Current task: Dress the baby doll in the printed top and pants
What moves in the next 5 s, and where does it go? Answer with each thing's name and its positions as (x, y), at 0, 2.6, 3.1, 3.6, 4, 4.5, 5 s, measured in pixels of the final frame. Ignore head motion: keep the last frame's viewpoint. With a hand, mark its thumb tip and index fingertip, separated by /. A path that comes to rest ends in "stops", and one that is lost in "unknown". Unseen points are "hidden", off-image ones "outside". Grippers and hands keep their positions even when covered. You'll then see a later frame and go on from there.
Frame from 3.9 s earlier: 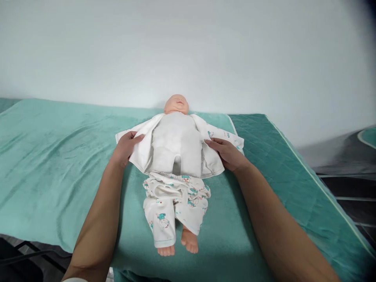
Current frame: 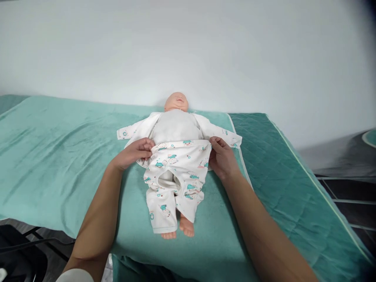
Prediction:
baby doll: (176, 125) (176, 125) (177, 124) (177, 122) (171, 109) stops
left hand: (155, 155)/(155, 150) (162, 142)/(156, 142) (169, 149)/(169, 143) (165, 147)/(165, 141) (154, 140)/(155, 135) (162, 142)/(160, 137) (165, 137)/(162, 138)
right hand: (209, 138)/(211, 141) (194, 145)/(195, 147) (190, 148)/(188, 141) (193, 146)/(193, 144) (200, 141)/(203, 140) (195, 144)/(197, 139) (182, 141)/(190, 143)

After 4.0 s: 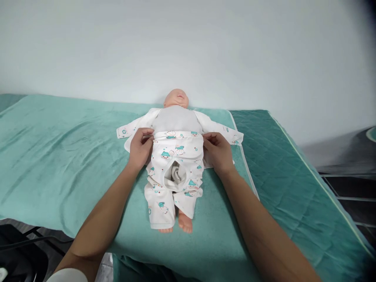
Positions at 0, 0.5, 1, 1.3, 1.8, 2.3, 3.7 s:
white printed baby pants: (175, 171) (174, 172) (175, 172) (175, 169) (176, 167) (175, 165) (176, 163)
left hand: (153, 138)/(154, 133) (161, 140)/(160, 135) (164, 134)/(162, 136) (164, 121)/(161, 122) (166, 120)/(160, 125) (164, 113)/(159, 115) (159, 146)/(162, 136)
right hand: (201, 139)/(204, 137) (196, 142)/(197, 136) (182, 139)/(190, 140) (184, 119)/(191, 127) (185, 117)/(191, 125) (185, 113)/(190, 118) (195, 136)/(196, 142)

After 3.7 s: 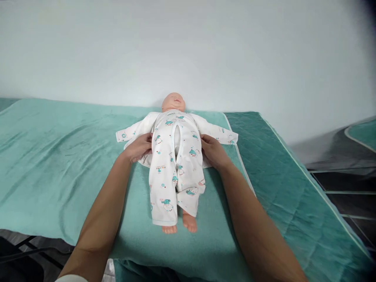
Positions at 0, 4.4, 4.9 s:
right hand: (194, 137)/(194, 143) (187, 137)/(186, 136) (185, 136)/(187, 137)

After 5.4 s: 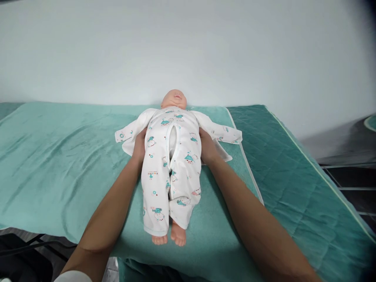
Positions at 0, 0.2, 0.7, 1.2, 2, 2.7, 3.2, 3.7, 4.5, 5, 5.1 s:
left hand: (158, 134)/(159, 131) (153, 132)/(156, 130) (149, 126)/(153, 121) (157, 117)/(159, 116) (161, 111)/(157, 115) (155, 124)/(161, 115) (151, 144)/(154, 133) (151, 203)/(152, 198) (156, 214)/(158, 213) (174, 208)/(176, 206) (178, 210)/(176, 205)
right hand: (185, 134)/(186, 131) (191, 131)/(189, 128) (199, 127)/(198, 125) (192, 120)/(190, 117) (184, 110)/(188, 115) (191, 124)/(186, 117) (194, 150)/(191, 135) (190, 221)/(187, 213) (193, 214)/(190, 213) (194, 221)/(193, 222) (194, 227)/(192, 228)

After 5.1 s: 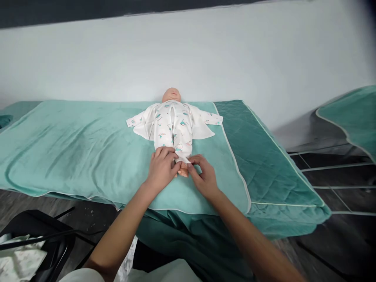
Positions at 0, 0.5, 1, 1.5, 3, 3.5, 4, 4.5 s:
left hand: (179, 162)/(178, 160) (179, 167)/(180, 166) (174, 178)/(171, 168) (170, 177)/(170, 175) (158, 139)/(158, 143) (156, 147)/(158, 150) (152, 141)/(153, 145) (147, 138)/(147, 140)
right hand: (189, 164)/(188, 165) (194, 171)/(194, 172) (197, 163)/(198, 170) (197, 151)/(196, 155) (185, 145)/(183, 145) (188, 148)/(187, 152) (206, 135)/(204, 135) (210, 128)/(212, 134)

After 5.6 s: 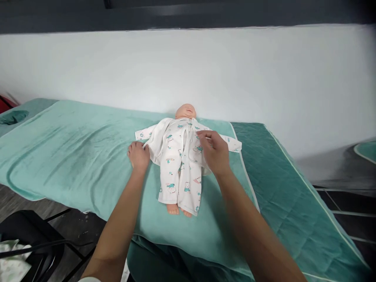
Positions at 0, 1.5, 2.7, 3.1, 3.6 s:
white printed baby top: (197, 141) (189, 143) (187, 144) stops
left hand: (146, 146)/(144, 146) (184, 117)/(189, 117) (184, 119)/(186, 118) stops
right hand: (202, 135)/(198, 136) (193, 125)/(189, 122) (190, 118)/(186, 118) (188, 120)/(186, 119) (188, 123)/(186, 120)

